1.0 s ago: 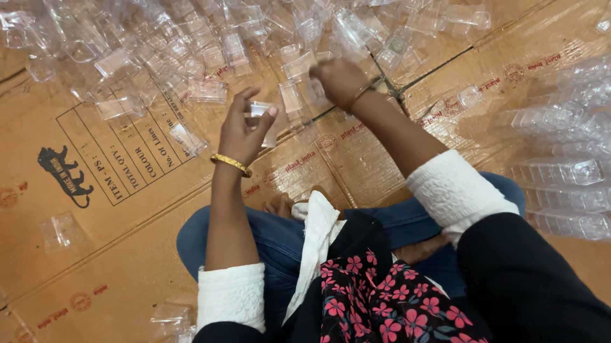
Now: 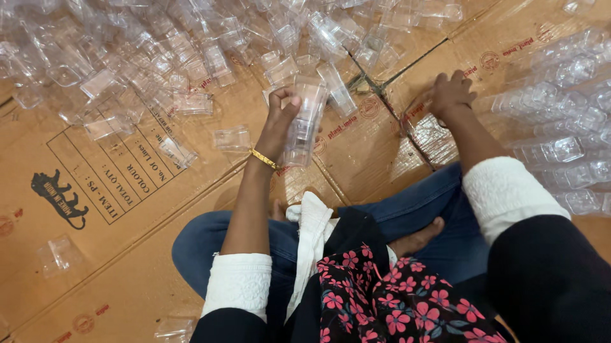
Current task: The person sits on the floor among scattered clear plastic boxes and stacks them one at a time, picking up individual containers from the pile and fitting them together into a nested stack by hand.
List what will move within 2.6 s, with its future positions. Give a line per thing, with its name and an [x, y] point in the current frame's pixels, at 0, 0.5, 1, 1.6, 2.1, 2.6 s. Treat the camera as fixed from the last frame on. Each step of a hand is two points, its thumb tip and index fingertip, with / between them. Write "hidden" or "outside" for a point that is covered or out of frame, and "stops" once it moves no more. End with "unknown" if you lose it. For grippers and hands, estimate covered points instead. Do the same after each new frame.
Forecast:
stack of clear plastic boxes: [304, 122] [312, 147] [307, 121] [326, 120] [326, 117] [313, 123]
small clear plastic box: [365, 98] [321, 103] hidden hidden hidden hidden
left hand: [300, 105]/[297, 95] [320, 117]/[305, 86] [279, 96]/[273, 82] [292, 98]/[293, 75] [288, 98]/[288, 76] [281, 102]/[287, 75]
right hand: [424, 100]/[437, 74] [329, 97]/[334, 101] [323, 159]/[320, 138] [324, 163]/[349, 124] [328, 161]/[350, 123] [321, 174]/[336, 133]

